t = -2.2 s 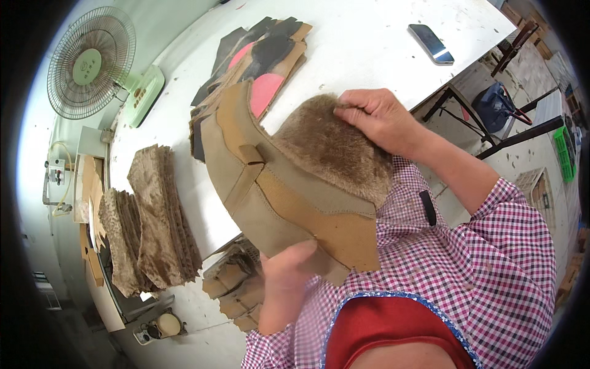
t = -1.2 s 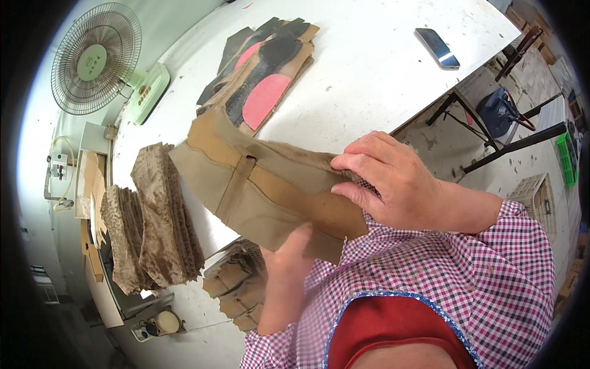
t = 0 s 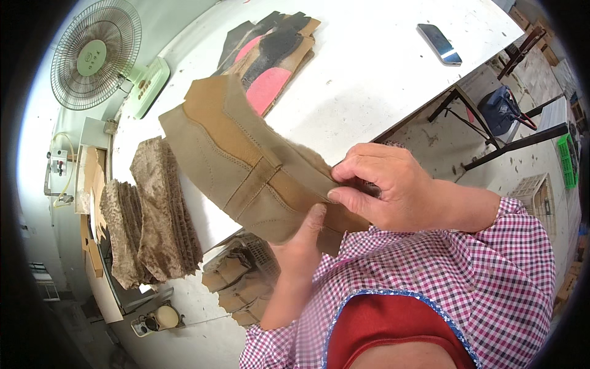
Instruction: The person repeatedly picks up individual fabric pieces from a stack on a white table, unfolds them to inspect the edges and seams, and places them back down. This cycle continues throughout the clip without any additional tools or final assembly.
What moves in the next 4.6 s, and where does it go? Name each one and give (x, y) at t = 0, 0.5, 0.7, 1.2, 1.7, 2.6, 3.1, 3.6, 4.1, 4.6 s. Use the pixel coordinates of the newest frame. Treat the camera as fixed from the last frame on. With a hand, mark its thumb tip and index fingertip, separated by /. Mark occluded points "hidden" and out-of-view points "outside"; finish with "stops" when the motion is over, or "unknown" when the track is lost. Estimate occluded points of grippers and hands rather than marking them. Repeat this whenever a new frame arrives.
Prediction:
tan leather shoe upper: (258, 171) (257, 160) (264, 157) (276, 148) (302, 136) hidden hidden hidden hidden hidden
brown fur lining piece: (306, 155) hidden hidden hidden (306, 53) (333, 142) (345, 140) stops
left hand: (320, 207)/(290, 180) (335, 209)/(313, 185) (341, 209)/(319, 184) (363, 213)/(342, 187) (372, 214)/(362, 200) (315, 187)/(305, 168) (310, 192)/(308, 178) (305, 194)/(307, 187) (277, 199)/(272, 185) (311, 154)/(300, 129)
right hand: (340, 195)/(346, 184) (341, 197)/(349, 186) (341, 194)/(346, 184) (345, 175)/(348, 168) (349, 99)/(346, 102) (358, 96)/(368, 96) (338, 144)/(320, 127) (326, 171)/(289, 155) (320, 177)/(288, 161) (343, 159)/(330, 127)

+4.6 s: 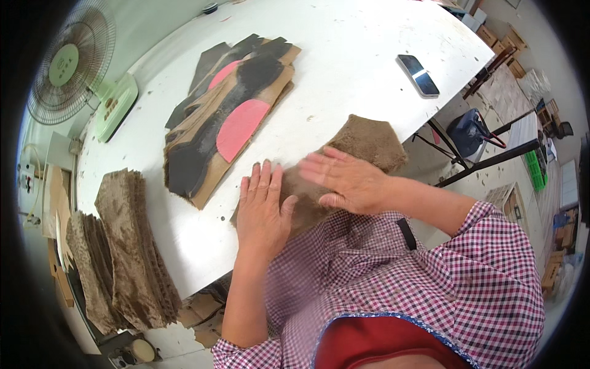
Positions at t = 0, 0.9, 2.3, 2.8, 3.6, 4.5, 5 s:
brown fur lining piece: (318, 180) (278, 197) (127, 247) stops
tan leather shoe upper with pink patch: (230, 122) (230, 122) (254, 118) (271, 122) hidden (275, 139) (292, 128)
bunch of gray and tan shoe pieces: hidden hidden (252, 129) (268, 141) (359, 73) (269, 151) (272, 154)
left hand: (288, 196)/(275, 168) (270, 179)/(251, 184) (240, 181)/(229, 163) (228, 144)/(227, 124) (244, 139)/(252, 118) (215, 181)/(218, 174) (245, 164)/(255, 164)
right hand: (321, 199)/(306, 166) (366, 123)/(356, 104) (268, 162)/(272, 145) (261, 136)/(258, 141) (386, 60)/(374, 64) (274, 194)/(276, 162) (308, 158)/(303, 146)

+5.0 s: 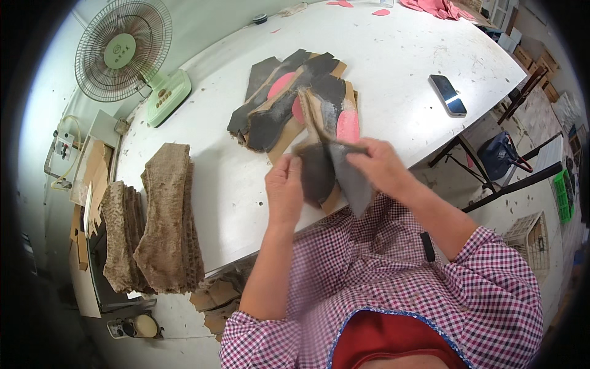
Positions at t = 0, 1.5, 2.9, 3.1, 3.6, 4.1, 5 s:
tan leather shoe upper with pink patch: (336, 134) hidden (313, 202) (315, 202) (315, 206) (323, 214) (312, 234)
brown fur lining piece with gray backing: (350, 180) (303, 198) (322, 142) (321, 141) (329, 155) (324, 159) (356, 167)
bunch of gray and tan shoe pieces: (318, 152) (330, 122) stops
left hand: (294, 158)/(302, 160) (281, 198)/(302, 169) (322, 234)/(324, 206) (324, 242)/(336, 214) (329, 243)/(336, 214) (259, 209)/(274, 178) (273, 241)/(286, 204)
right hand: (349, 157)/(345, 148) (378, 206)/(370, 180) (378, 176)/(378, 163) (368, 196)/(368, 185) (371, 199)/(370, 193) (369, 195)/(370, 193) (370, 140)/(355, 141)

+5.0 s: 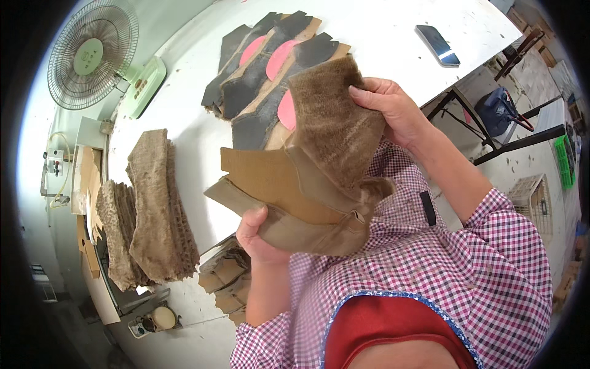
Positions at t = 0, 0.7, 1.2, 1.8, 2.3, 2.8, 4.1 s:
tan leather shoe upper with pink patch: (295, 203) (293, 194) (297, 207) (294, 209) (297, 205) (304, 205) (313, 172)
brown fur lining piece with gray backing: (336, 125) (293, 132) (284, 142) (295, 146) (293, 144) (299, 144) hidden
left hand: (253, 216)/(264, 173) (251, 209)/(262, 170) (256, 224)/(268, 179) (260, 216)/(270, 178) (274, 215)/(287, 179) (292, 211)/(302, 182) (303, 208)/(311, 165)
right hand: (348, 93)/(332, 96) (339, 179)/(337, 161) (341, 197)/(342, 181) (339, 195)/(341, 185) (335, 191)/(341, 179) (339, 182)/(346, 174) (341, 113)/(360, 139)

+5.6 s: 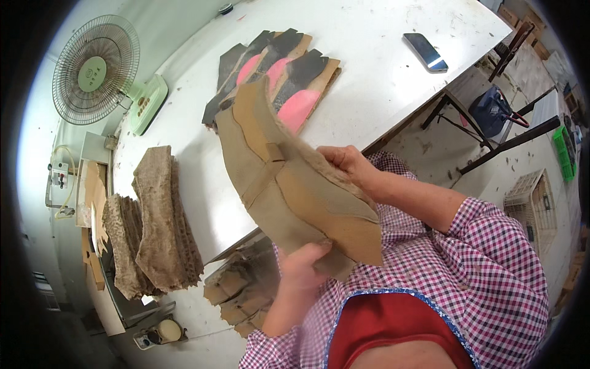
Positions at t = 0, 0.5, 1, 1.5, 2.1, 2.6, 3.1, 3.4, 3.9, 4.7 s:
tan leather shoe upper with pink patch: (290, 184) (288, 188) (281, 177) (298, 180) (271, 168) (270, 160) (286, 156) (295, 149) (318, 145) hidden
brown fur lining piece with gray backing: (309, 152) (327, 161) (320, 161) (322, 159) (316, 159) (320, 156) (324, 118) (327, 92) (331, 48) (303, 145)
left hand: (321, 246)/(313, 199) (317, 224)/(307, 186) (319, 238)/(307, 198) (309, 214)/(302, 186) (322, 212)/(300, 190) (332, 213)/(307, 191) (347, 220)/(327, 200) (357, 219)/(342, 205) (366, 222)/(355, 209) (250, 199)/(240, 178)
right hand: (315, 165)/(314, 165) (362, 157)/(358, 140) (358, 206)/(359, 191) (357, 211)/(358, 201) (341, 202)/(344, 191) (340, 200)/(343, 190) (345, 191)/(350, 189) (350, 166)/(356, 174) (363, 98)/(362, 113) (332, 47)/(328, 78)

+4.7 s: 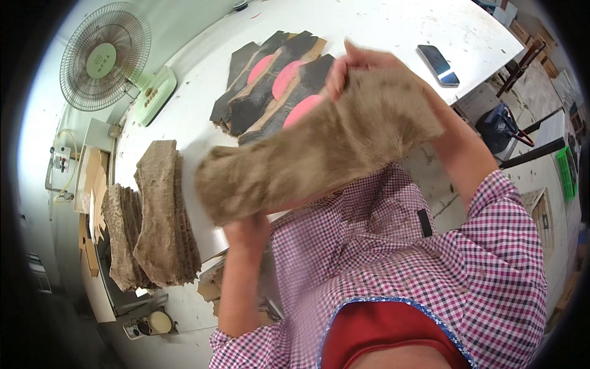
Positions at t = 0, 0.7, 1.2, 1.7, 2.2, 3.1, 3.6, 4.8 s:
brown fur lining piece with gray backing: (318, 152) (319, 171) (325, 173) (344, 153) (320, 174) (160, 213) (152, 216) (152, 216)
tan leather shoe upper with pink patch: (295, 100) (295, 100) (295, 100) (295, 100) (295, 100) (295, 100) (301, 109) (259, 173)
left hand: (256, 201)/(247, 180) (245, 198)/(252, 185) (258, 189)/(254, 193) (294, 169)/(284, 143) (329, 163)/(311, 152) (141, 199)/(134, 198) (276, 151)/(267, 146) (264, 199)/(275, 174)
right hand: (350, 56)/(344, 87) (326, 176)/(310, 157) (326, 180)/(311, 158) (317, 194)/(304, 159) (378, 125)/(373, 96) (376, 117)/(370, 105) (296, 117)/(303, 128) (335, 140)/(334, 144)

